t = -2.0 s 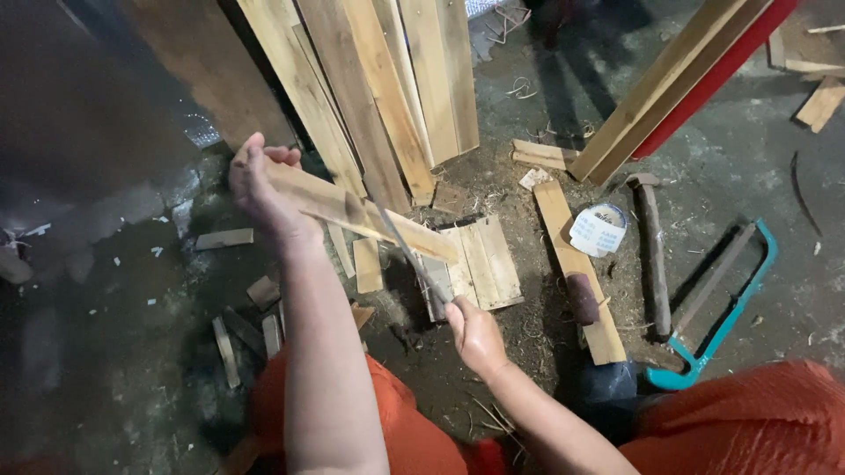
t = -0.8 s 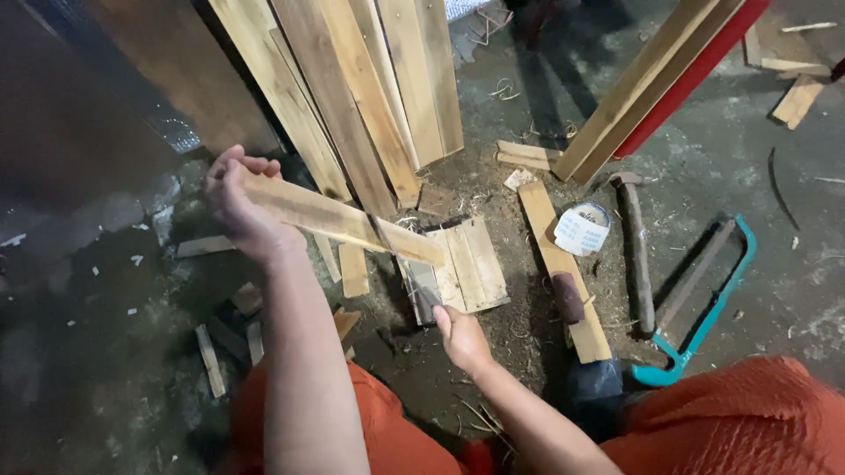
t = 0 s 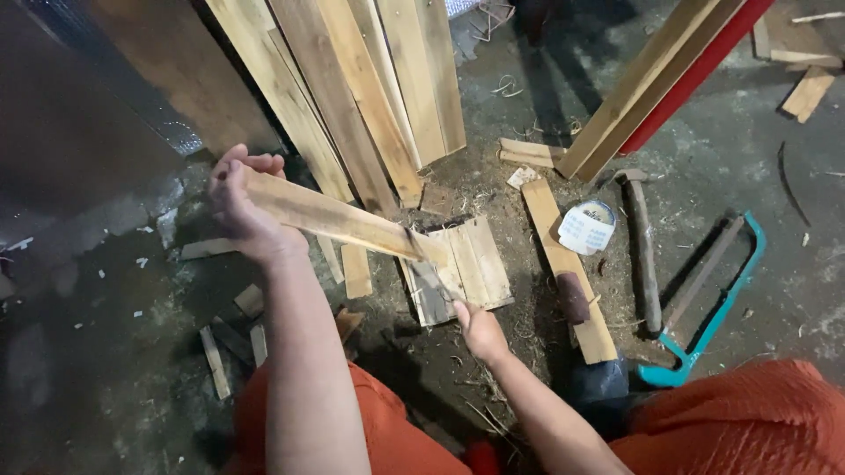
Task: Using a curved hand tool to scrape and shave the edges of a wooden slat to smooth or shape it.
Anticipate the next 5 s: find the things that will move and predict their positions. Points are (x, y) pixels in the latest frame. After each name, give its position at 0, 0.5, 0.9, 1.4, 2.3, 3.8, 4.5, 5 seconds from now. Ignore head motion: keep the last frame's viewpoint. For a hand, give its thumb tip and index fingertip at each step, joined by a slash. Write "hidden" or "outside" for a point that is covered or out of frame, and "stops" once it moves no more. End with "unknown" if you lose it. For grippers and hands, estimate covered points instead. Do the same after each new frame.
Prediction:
light wooden slat: (343, 222) (338, 212) (321, 209) (305, 215) (403, 231) (384, 236) (383, 239) (375, 235)
curved billhook knife: (436, 273) (434, 267) (453, 261) (477, 267) (462, 276) (410, 262) (420, 267) (414, 261)
left hand: (233, 158)/(238, 149) (276, 174)/(290, 158) (205, 170)/(242, 146) (175, 190)/(212, 151) (331, 183)/(292, 182) (312, 201)/(303, 190) (312, 211)/(298, 188) (275, 198)/(281, 188)
right hand: (453, 301)/(457, 308) (454, 295)/(454, 299) (463, 289)/(468, 297) (494, 299)/(494, 310) (466, 293)/(469, 314) (431, 309)/(435, 303) (435, 305)/(442, 318) (437, 309)/(447, 320)

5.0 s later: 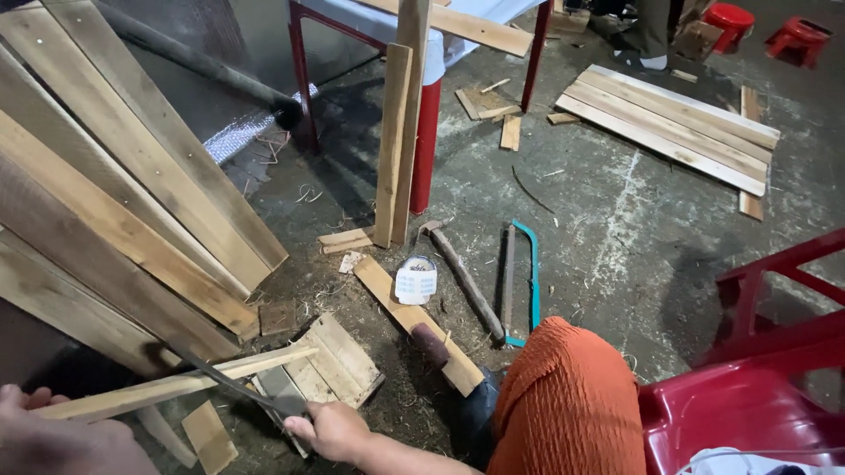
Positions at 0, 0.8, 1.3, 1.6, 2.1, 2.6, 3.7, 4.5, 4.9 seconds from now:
light wooden slat: (172, 385) (147, 386) (155, 395) (147, 394) (151, 383) (161, 368) (158, 360) (162, 360) (158, 370)
curved billhook knife: (238, 388) (296, 383) (256, 407) (311, 371) (340, 357) (315, 329) (315, 329) (340, 357) (283, 345)
left hand: (7, 408)/(24, 391) outside outside outside (25, 381)/outside (103, 334)/(49, 369) (143, 338)/(38, 362) (89, 336)/(34, 360) (67, 335)/(15, 382)
right hand: (289, 422)/(310, 426) (326, 403)/(336, 416) (293, 424)/(314, 420) (336, 397)/(355, 403) (371, 405)/(386, 397) (264, 363)/(282, 350) (271, 348)/(275, 349) (366, 404)/(376, 377) (315, 396)/(314, 373)

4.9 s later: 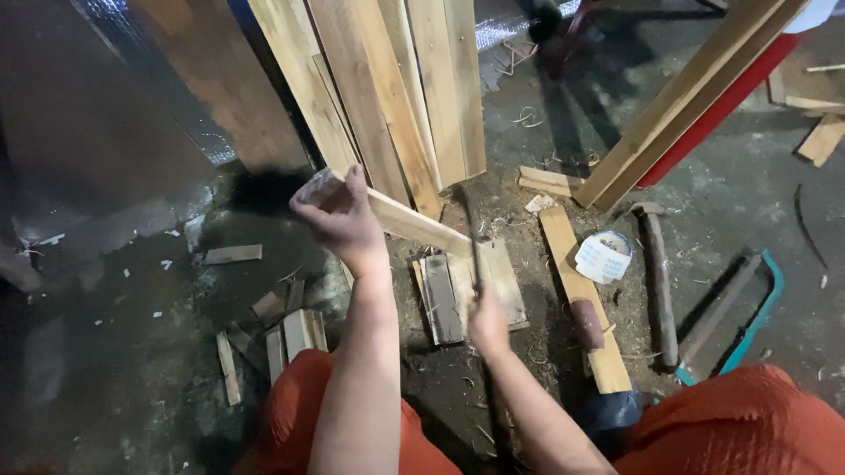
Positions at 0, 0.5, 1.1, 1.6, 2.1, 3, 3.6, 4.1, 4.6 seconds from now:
curved billhook knife: (475, 248) (418, 213) (413, 219) (404, 225) (410, 233) (443, 252) (446, 248) (424, 246) (416, 246)
left hand: (359, 158)/(313, 178) (357, 162)/(332, 186) (355, 165)/(354, 174) (353, 166)/(348, 182) (351, 166)/(344, 181) (335, 163)/(328, 185) (332, 161)/(322, 182) (326, 168)/(317, 188) (325, 167)/(317, 182)
right hand: (473, 305)/(478, 285) (437, 284)/(441, 271) (441, 278)/(444, 267) (440, 289)/(440, 269) (440, 287)/(442, 276) (457, 291)/(459, 287) (455, 293)/(458, 289) (450, 293)/(448, 274) (452, 298)/(446, 281)

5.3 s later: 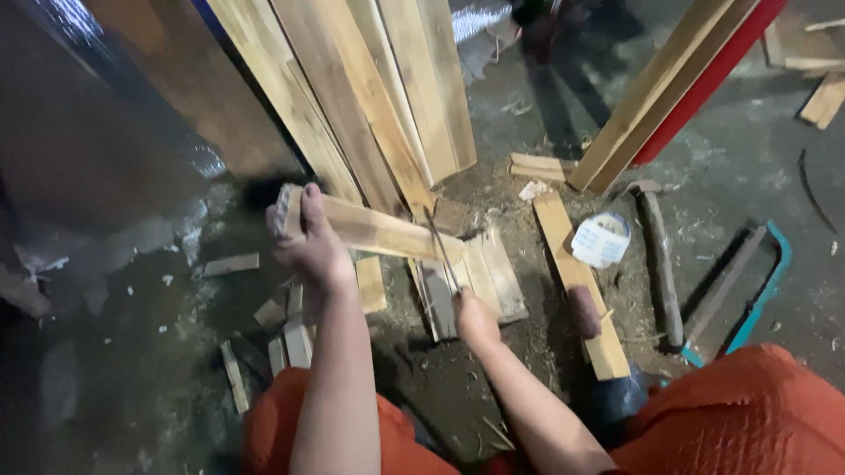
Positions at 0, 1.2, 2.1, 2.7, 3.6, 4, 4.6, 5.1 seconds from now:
light wooden slat: (374, 231) (373, 236) (356, 225) (309, 229) (278, 233) (316, 236) (370, 221) (351, 198)
curved billhook knife: (442, 256) (458, 265) (419, 244) (462, 246) (470, 252) (497, 259) (522, 215) (475, 224)
left hand: (313, 185)/(306, 204) (313, 186)/(304, 205) (283, 186)/(301, 183) (212, 189)/(234, 197) (190, 213)/(207, 199) (260, 206)/(250, 194) (352, 189)/(341, 170) (356, 169)/(353, 177)
right hand: (458, 305)/(463, 298) (469, 302)/(474, 304) (457, 294)/(455, 279) (482, 292)/(484, 297) (477, 294)/(483, 296) (495, 277)/(497, 252) (517, 248)/(526, 250) (482, 261)/(488, 270)

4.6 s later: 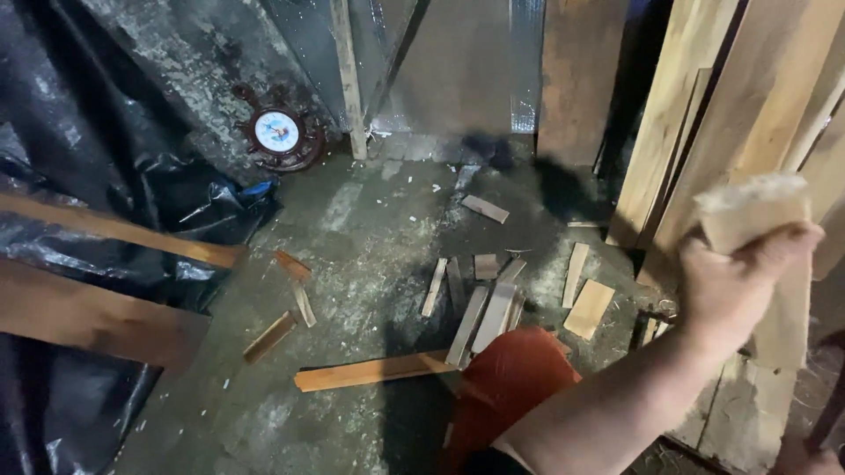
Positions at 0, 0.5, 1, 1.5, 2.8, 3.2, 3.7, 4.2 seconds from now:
light wooden slat: (772, 274) (745, 240) (754, 292) (724, 234) (708, 316) (711, 323) (718, 317) (724, 323)
curved billhook knife: (829, 402) (769, 361) (784, 305) (776, 332) (711, 382) (652, 347) (677, 330) (661, 343)
left hand: (799, 236)/(780, 211) (796, 220)/(761, 224) (746, 225)/(737, 240) (767, 216)/(728, 200) (664, 229)/(651, 219) (670, 225)/(659, 217) (672, 227)/(656, 218) (672, 243)/(658, 226)
right hand: (784, 427)/(793, 440) (742, 401)/(737, 414) (743, 380)/(738, 385) (734, 379)/(748, 375) (691, 418)/(692, 428) (653, 388)/(652, 401) (659, 384)/(655, 400) (661, 397)/(657, 393)

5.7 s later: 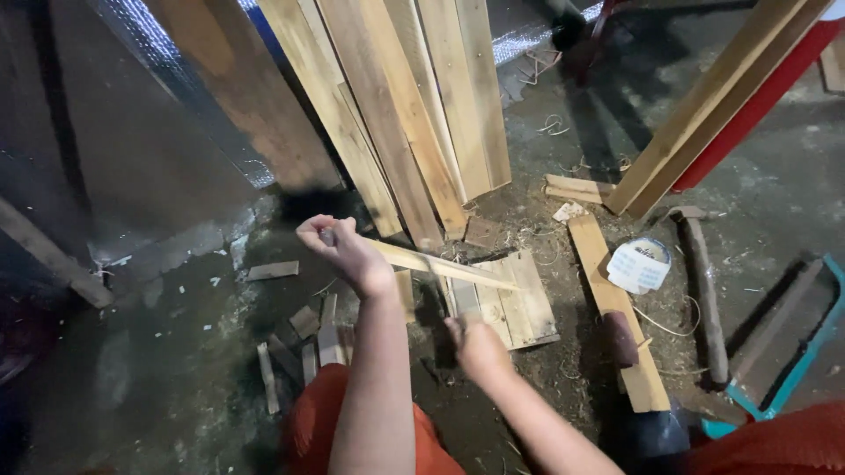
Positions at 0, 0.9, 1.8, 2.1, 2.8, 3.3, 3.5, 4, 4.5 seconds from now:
light wooden slat: (416, 260) (418, 262) (419, 252) (426, 254) (418, 249) (425, 248) (422, 246) (422, 242) (424, 239)
curved billhook knife: (441, 286) (486, 295) (484, 276) (465, 280) (515, 299) (521, 301) (518, 292) stops
left hand: (345, 216)/(327, 219) (350, 213)/(333, 216) (355, 203)/(341, 186) (366, 214)/(357, 178) (346, 201)/(347, 192) (351, 198)/(346, 190) stops
right hand: (453, 325)/(457, 328) (489, 324)/(493, 326) (487, 314)/(491, 318) (468, 314)/(478, 319) (531, 356)/(539, 356) (525, 352)/(539, 361) (542, 327)/(555, 332) (526, 292)/(530, 293) (537, 288)/(547, 297)

